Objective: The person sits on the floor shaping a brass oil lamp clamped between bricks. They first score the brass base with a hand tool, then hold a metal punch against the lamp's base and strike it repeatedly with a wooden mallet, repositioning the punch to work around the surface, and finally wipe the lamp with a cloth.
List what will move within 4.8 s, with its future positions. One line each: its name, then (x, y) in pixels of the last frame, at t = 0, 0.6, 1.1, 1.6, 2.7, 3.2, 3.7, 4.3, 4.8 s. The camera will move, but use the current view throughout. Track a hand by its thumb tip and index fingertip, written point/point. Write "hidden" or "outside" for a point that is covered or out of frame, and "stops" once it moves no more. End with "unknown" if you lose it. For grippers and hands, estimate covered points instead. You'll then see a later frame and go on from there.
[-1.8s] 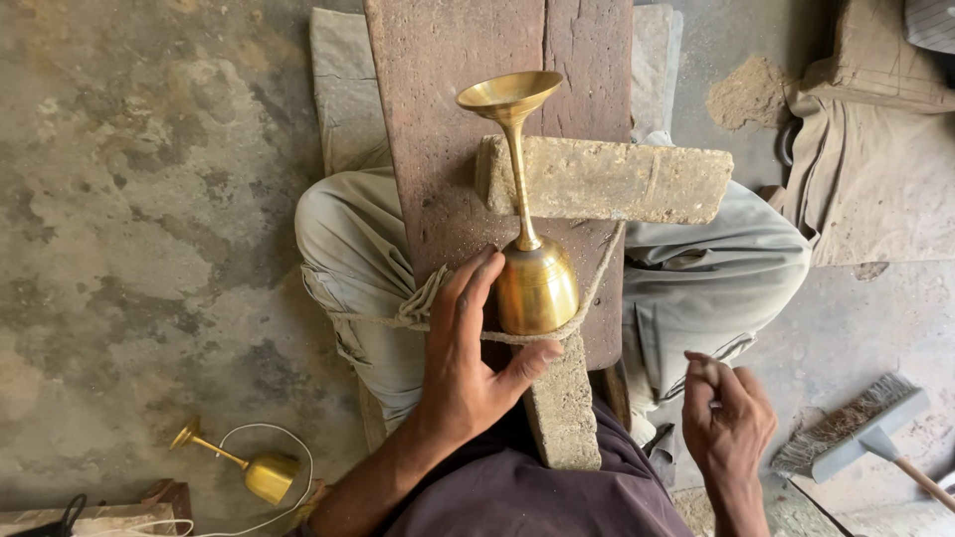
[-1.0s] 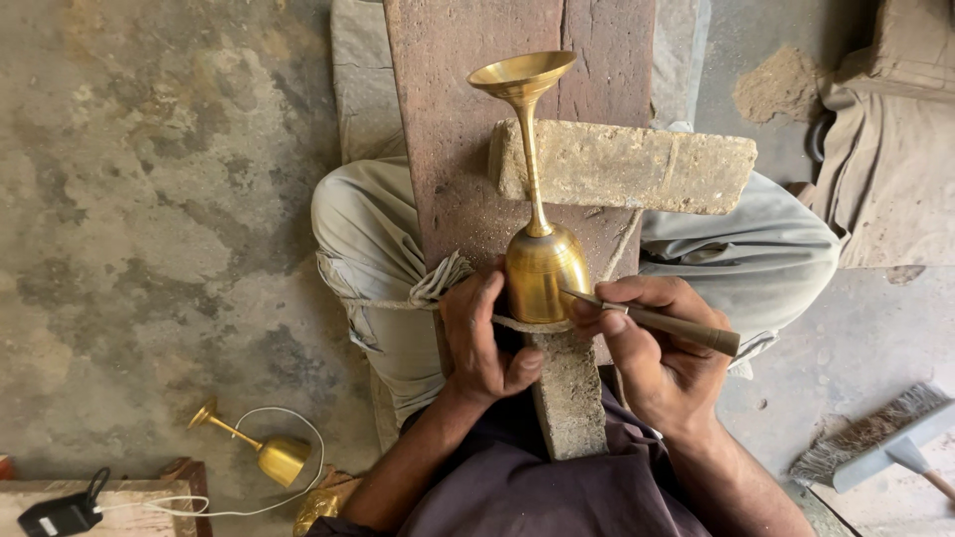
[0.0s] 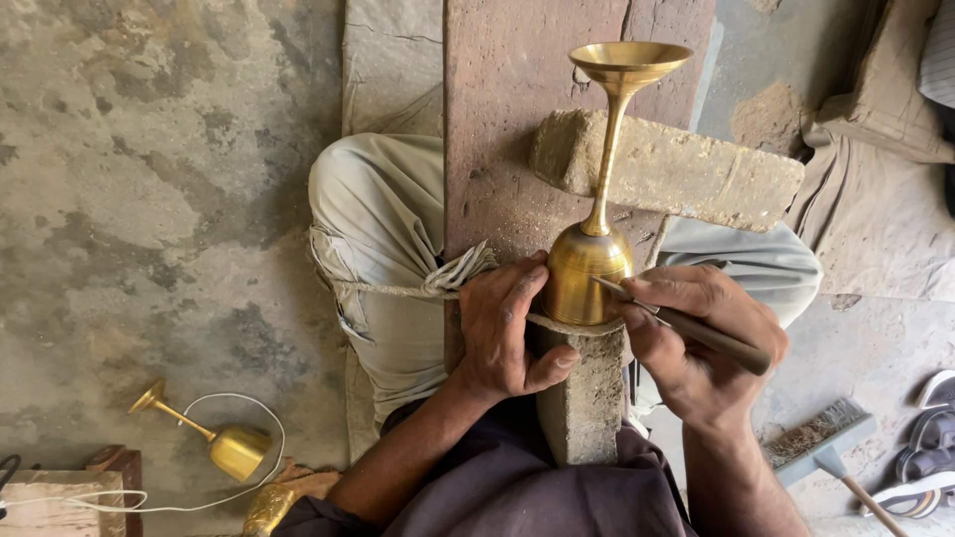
brass goblet-shaped lamp: (595, 233) (595, 233) (595, 233) (595, 233) (595, 233) (595, 233) (595, 233) (604, 254) (606, 244)
metal engraving punch: (683, 324) (677, 330) (664, 355) (699, 337) (695, 369) (678, 388) (681, 389) (683, 304) (844, 345)
left hand: (574, 356)/(539, 269) (576, 357)/(543, 272) (570, 361)/(539, 277) (584, 354)/(548, 269) (589, 367)/(552, 282) (587, 367)/(550, 281) (585, 363)/(545, 281) (587, 375)/(548, 293) (577, 355)/(539, 273)
right hand: (632, 309)/(644, 285) (634, 310)/(641, 304) (619, 336)/(625, 327) (672, 334)/(690, 312) (661, 347)/(672, 346) (635, 358)/(654, 359) (634, 355)/(656, 354) (604, 314)/(664, 296) (805, 310)/(790, 304)

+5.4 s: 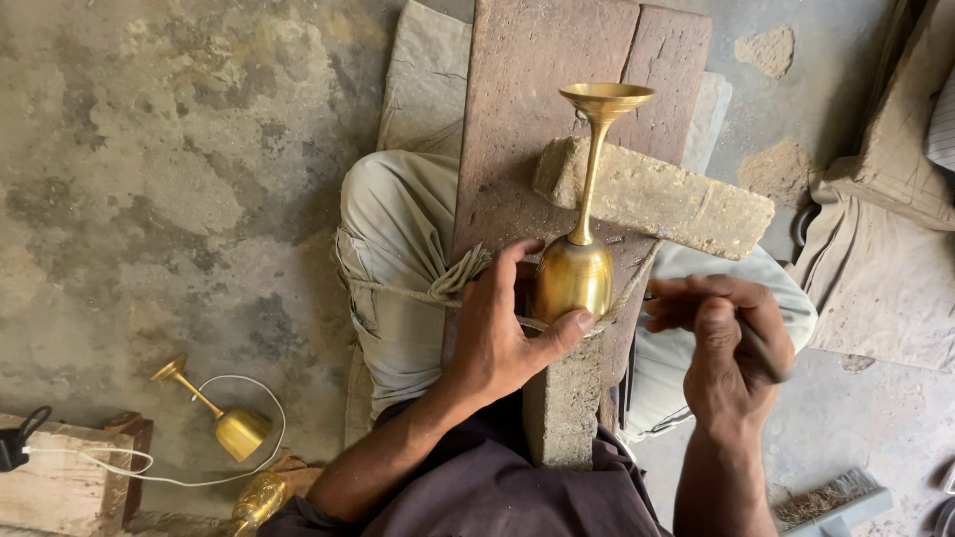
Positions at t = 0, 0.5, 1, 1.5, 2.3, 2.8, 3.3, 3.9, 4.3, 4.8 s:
metal engraving punch: (751, 340) (733, 369) (716, 397) (701, 424) (634, 395) (587, 362) (659, 398) (723, 430) (657, 323) (635, 302)
metal divider compass: hidden hidden (624, 385) (667, 359) (605, 335) (582, 317) (587, 320) (668, 409) hidden hidden
left hand: (586, 323)/(536, 245) (511, 296)/(484, 248) (508, 295)/(488, 252) (568, 338)/(532, 259) (568, 311)/(538, 241) (562, 314)/(533, 243) (554, 322)/(525, 249) (520, 323)/(507, 271) (521, 324)/(499, 265) (518, 323)/(498, 262)
right hand: (715, 312)/(696, 294) (631, 375)/(636, 369) (617, 396)/(624, 391) (647, 392)/(673, 367) (587, 374)/(599, 329) (569, 381)/(576, 305) (580, 383)/(575, 313) (705, 377)/(706, 359) (618, 303)/(614, 293) (603, 297)/(604, 283)

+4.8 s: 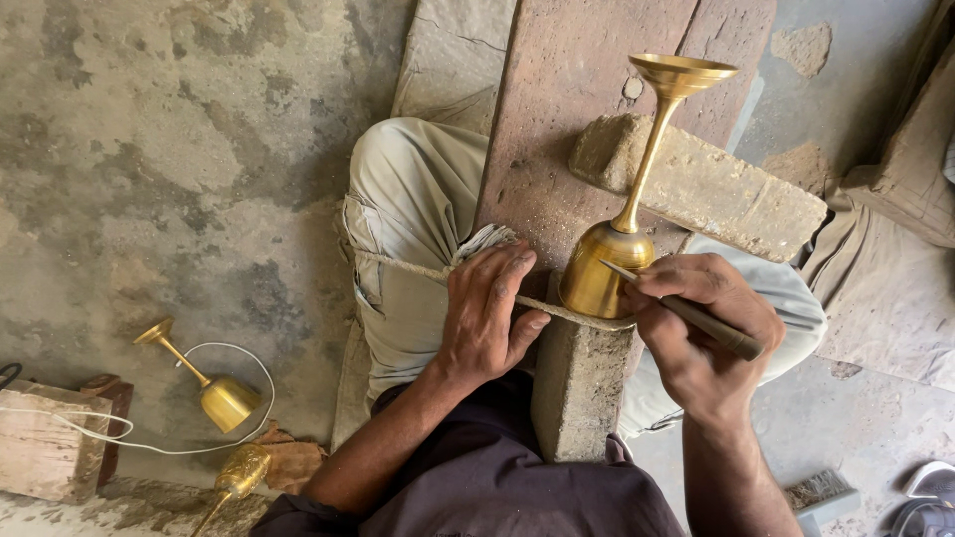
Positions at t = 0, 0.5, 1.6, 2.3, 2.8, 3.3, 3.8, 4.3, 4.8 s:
metal engraving punch: (683, 309) (684, 314) (681, 309) (686, 308) (687, 317) (700, 319) (723, 302) (775, 330) (739, 427)
left hand: (547, 321)/(528, 254) (544, 318)/(526, 251) (543, 316)/(526, 250) (544, 315)/(528, 249) (545, 316)/(527, 249) (543, 314)/(526, 249) (544, 312)/(525, 249) (602, 325)/(536, 228) (583, 304)/(577, 230)
right hand: (648, 301)/(650, 286) (646, 299)/(655, 291) (643, 291)/(653, 286) (651, 288)/(659, 288) (646, 301)/(653, 295) (663, 308)/(667, 311) (677, 310)/(683, 304) (758, 316)/(756, 301) (704, 407)/(709, 398)

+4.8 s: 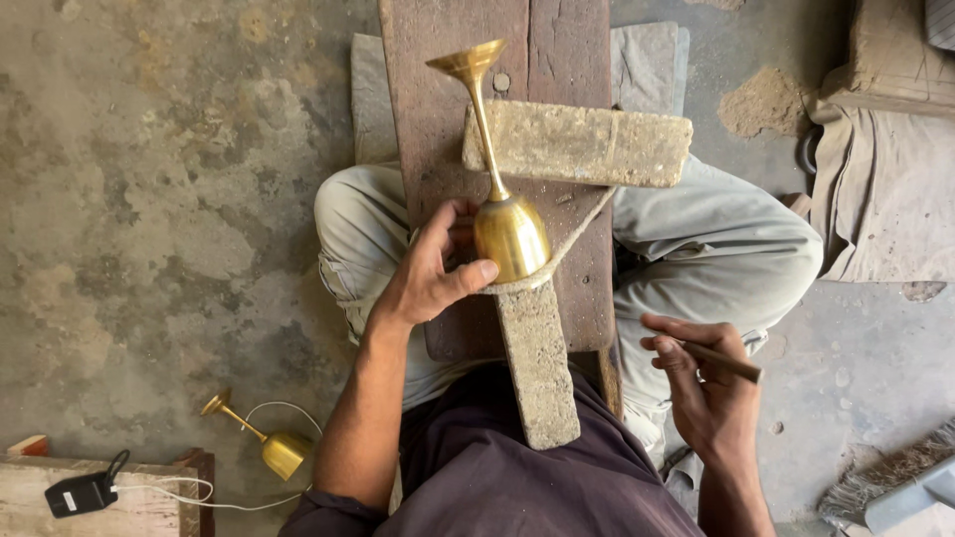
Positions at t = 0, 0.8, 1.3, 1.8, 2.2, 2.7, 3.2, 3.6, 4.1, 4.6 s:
brass goblet-shaped lamp: (500, 200) (474, 149) stops
metal engraving punch: (706, 355) (480, 271) (520, 138) (540, 135) (536, 135) (545, 132) (554, 143) (564, 149) (580, 159) (605, 184)
wooden mallet stick: (609, 383) (609, 383) (676, 310) (814, 23) (771, 6) (710, 6) (717, 19) (709, 89) (737, 109) (721, 207)
left hand: (489, 270)/(486, 210) (508, 279)/(497, 269) (562, 158)/(527, 140) (571, 158)/(537, 127) (567, 161)/(536, 137) (569, 160)/(541, 136) (578, 170)/(546, 151) (580, 182)/(555, 154) (588, 199)/(567, 168) (597, 214)/(586, 183)
right hand: (664, 344)/(671, 335) (633, 328)/(651, 313) (692, 371)/(710, 351) (765, 112)/(820, 50) (759, 34)/outside (745, 78)/(735, 7) (748, 104)/(761, 22) (751, 152)/(741, 87) (752, 195)/(760, 131) (719, 283)/(748, 249)

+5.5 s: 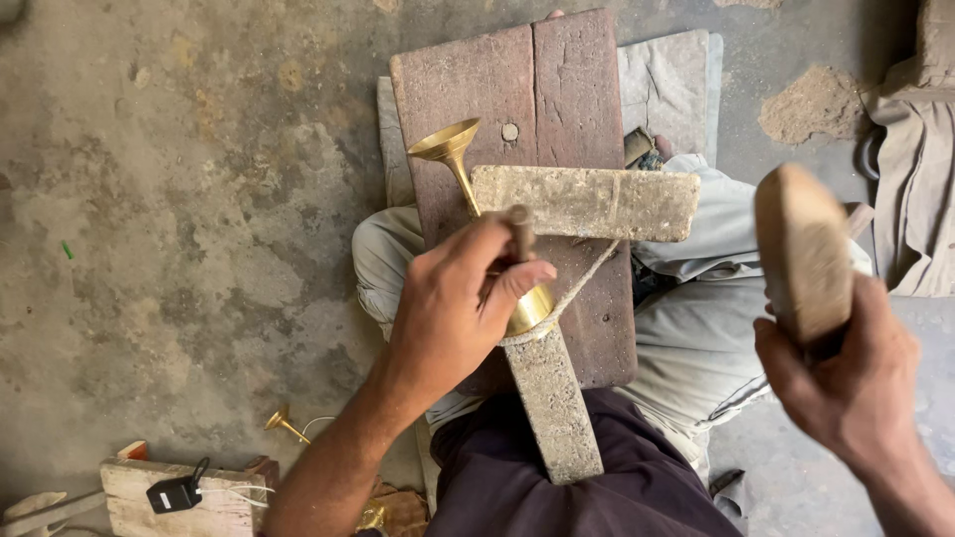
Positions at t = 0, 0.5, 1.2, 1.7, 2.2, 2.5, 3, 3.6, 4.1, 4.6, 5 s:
brass goblet-shaped lamp: (475, 209) (475, 209) (475, 209) (475, 209) (475, 209) (475, 209) (475, 209) (483, 270) (494, 256) stops
metal engraving punch: (521, 242) (525, 272) (574, 277) (590, 299) (579, 315) (561, 328) (540, 327) (409, 312) (407, 322) (435, 247) (439, 243)
wooden mallet stick: (806, 268) (779, 144) (754, 217) (813, 252) (739, 301) (720, 334) (735, 316) (527, 280) (584, 234) (816, 142) (543, 52)
left hand: (554, 276)/(534, 252) (546, 294)/(522, 264) (561, 300)/(565, 266) (558, 324)/(584, 291) (542, 318)/(580, 300) (533, 328)/(566, 311) (522, 338)/(540, 305) (439, 318)/(429, 307) (433, 328)/(420, 311) (458, 265)/(448, 230) (458, 265)/(453, 240)
right hand: (761, 320)/(811, 293) (744, 237)/(790, 146) (783, 257)/(786, 205) (736, 293)/(761, 257) (736, 304)/(758, 286) (734, 306)/(751, 293) (742, 327)/(764, 274) (542, 320)/(567, 266) (558, 316)/(577, 259) (714, 246)/(741, 191) (559, 113)/(510, 67)

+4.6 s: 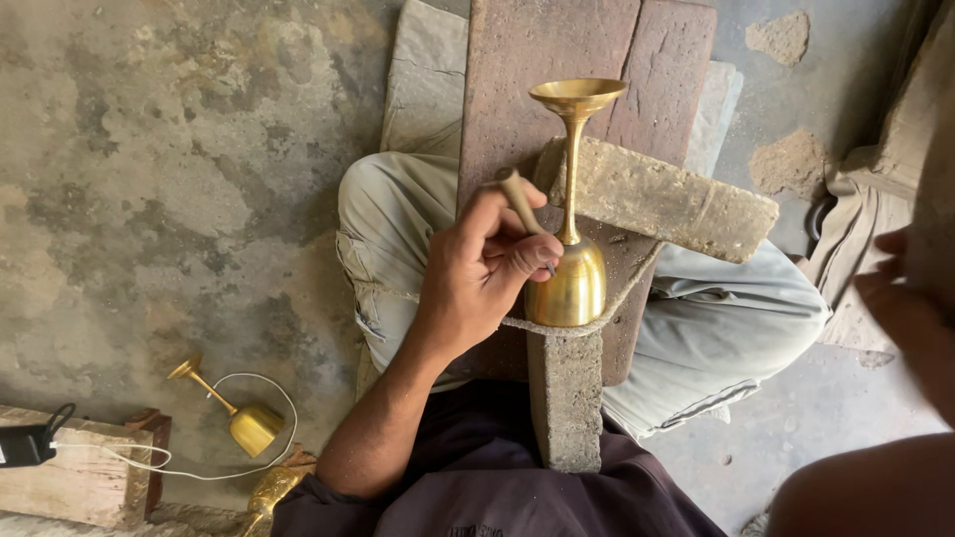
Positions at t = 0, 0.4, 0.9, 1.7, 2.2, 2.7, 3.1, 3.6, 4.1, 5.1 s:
metal engraving punch: (527, 216) (533, 214) (523, 222) (520, 243) (505, 269) (500, 283) (513, 289) (530, 296) hidden hidden
wooden mallet stick: (936, 209) (789, 39) (696, 12) (617, 75) (588, 98) (689, 159) (751, 207) (766, 203) (723, 247) (798, 383)
left hand: (554, 242)/(542, 201) (557, 243)/(546, 214) (557, 253)/(536, 225) (555, 262)/(534, 243) (543, 283)/(519, 271) (538, 289)/(510, 284) (533, 305)/(508, 316) (559, 304)/(545, 286) (560, 315)/(538, 304) (574, 330)/(556, 320)
right hand: (797, 280)/(835, 235) (763, 111)/(741, 43) (735, 70)/outside (705, 64)/(679, 36) (652, 67)/(643, 52) (592, 165)/(605, 101) (627, 205)/(656, 189) (694, 196)/(706, 132) (669, 246)/(682, 187) (819, 339)/(799, 292)

